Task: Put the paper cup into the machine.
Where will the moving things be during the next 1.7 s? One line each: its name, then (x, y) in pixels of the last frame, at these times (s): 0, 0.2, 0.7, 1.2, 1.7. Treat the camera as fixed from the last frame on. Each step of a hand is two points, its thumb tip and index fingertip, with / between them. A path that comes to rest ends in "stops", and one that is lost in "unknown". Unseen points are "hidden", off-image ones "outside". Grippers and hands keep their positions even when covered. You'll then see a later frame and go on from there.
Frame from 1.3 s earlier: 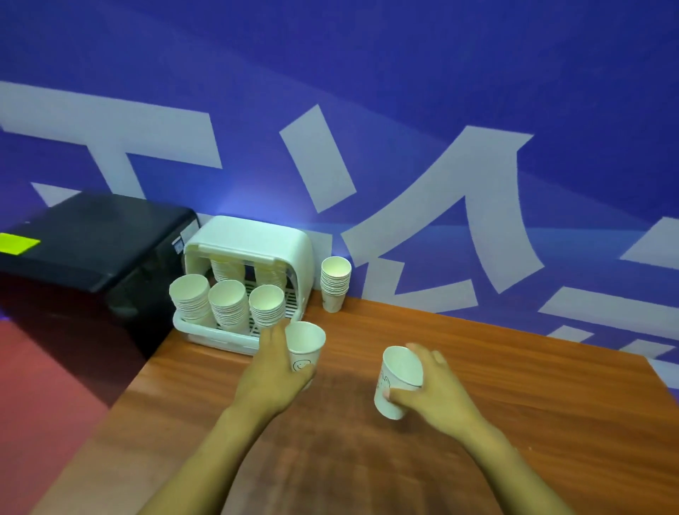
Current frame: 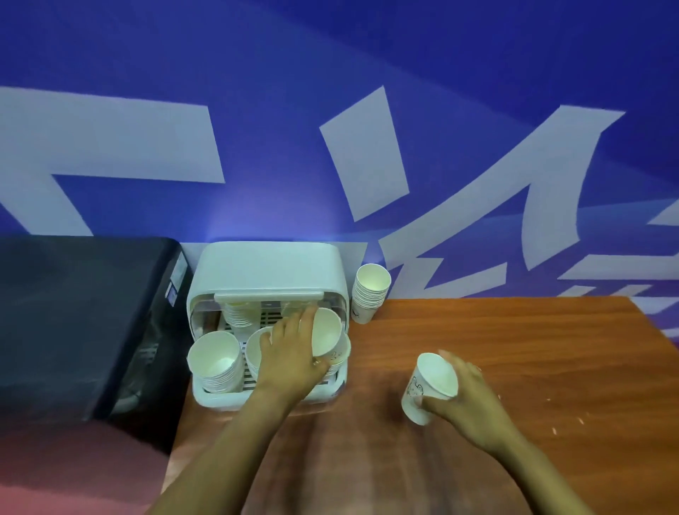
white paper cup: (429, 387) (413, 379) (386, 357) (321, 337) (317, 340)
left hand: (324, 355)/(313, 304) (331, 355)/(315, 305) (315, 368)/(303, 306) (282, 372)/(273, 322) (308, 358)/(296, 317)
right hand: (418, 400)/(437, 347) (402, 394)/(419, 339) (377, 379)/(388, 318) (304, 352)/(328, 297) (301, 364)/(323, 334)

